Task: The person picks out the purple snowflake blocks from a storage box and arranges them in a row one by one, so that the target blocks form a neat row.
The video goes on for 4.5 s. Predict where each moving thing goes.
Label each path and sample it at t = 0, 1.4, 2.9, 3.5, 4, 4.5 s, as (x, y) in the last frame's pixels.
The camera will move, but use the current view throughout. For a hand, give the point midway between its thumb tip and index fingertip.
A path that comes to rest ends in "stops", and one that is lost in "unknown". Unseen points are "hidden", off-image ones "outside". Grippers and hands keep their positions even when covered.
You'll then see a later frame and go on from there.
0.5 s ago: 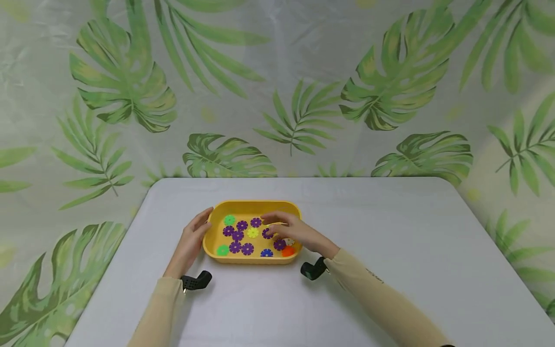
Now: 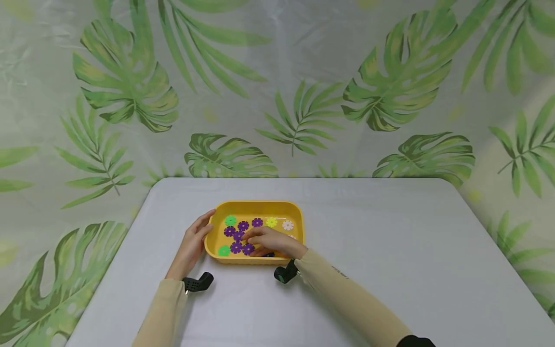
purple snowflake block: (248, 249) (320, 223) (321, 230) stops
purple snowflake block: (281, 244) (281, 244) (280, 244) (279, 232) (333, 222) (336, 231)
right hand: (250, 239) (326, 218) (277, 238) (279, 225) (337, 216) (338, 221)

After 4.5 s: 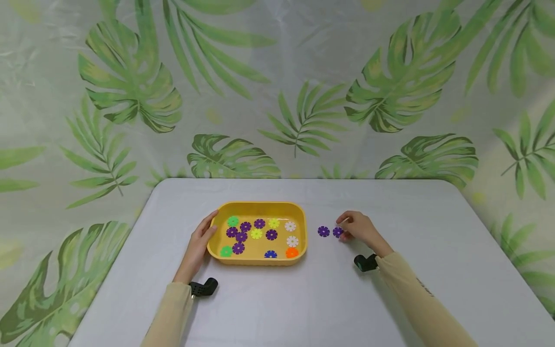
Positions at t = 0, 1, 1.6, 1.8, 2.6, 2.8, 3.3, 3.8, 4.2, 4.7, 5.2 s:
purple snowflake block: (271, 234) (271, 234) (273, 233) (275, 229) (353, 229) stops
purple snowflake block: (238, 248) (238, 248) (238, 248) (238, 248) (238, 248) (238, 248) (238, 248) (238, 248) (238, 248) (244, 250) (267, 232)
right hand: (341, 223) (270, 226) (275, 229) (276, 224) (355, 223) (355, 226) (318, 212) (251, 234) (238, 244) (246, 245) (270, 227)

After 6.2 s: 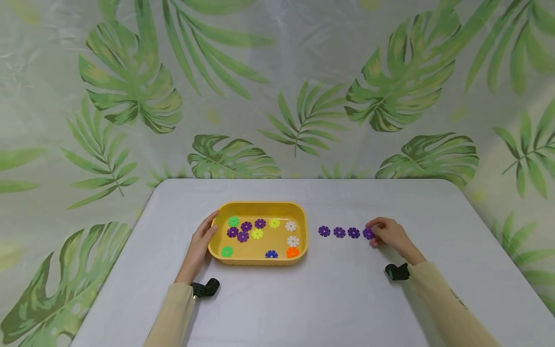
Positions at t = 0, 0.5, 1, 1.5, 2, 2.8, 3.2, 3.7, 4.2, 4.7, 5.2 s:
purple snowflake block: (243, 236) (243, 236) (243, 236) (242, 236) (248, 236) (319, 214) (375, 228) (384, 235) stops
right hand: (372, 227) (331, 208) (261, 216) (244, 229) (250, 231) (321, 208) (376, 222) (382, 224) (320, 205) (268, 211) (262, 222)

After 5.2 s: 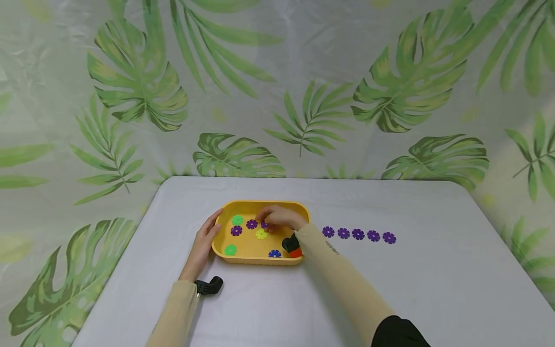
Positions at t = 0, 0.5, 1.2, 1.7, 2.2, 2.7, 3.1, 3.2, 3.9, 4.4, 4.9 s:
purple snowflake block: (265, 224) (268, 227) (274, 222) (327, 213) (394, 226) (405, 238) stops
right hand: (265, 221) (270, 226) (277, 218) (329, 207) (395, 221) (406, 230) (370, 213) (348, 208) (260, 215) (252, 220) (253, 223)

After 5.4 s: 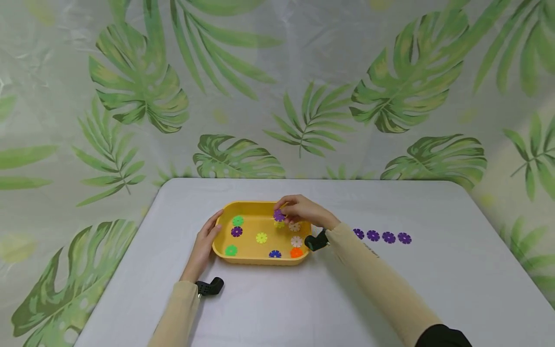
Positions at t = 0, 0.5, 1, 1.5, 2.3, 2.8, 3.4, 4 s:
purple snowflake block: (279, 215) (357, 217) (419, 236) stops
purple snowflake block: (237, 231) (237, 231) (237, 231) (237, 231) (237, 231) (237, 231) (244, 234) (287, 218)
right hand: (282, 210) (358, 211) (419, 231) (422, 230) (283, 210) (240, 225) (245, 233) (289, 212)

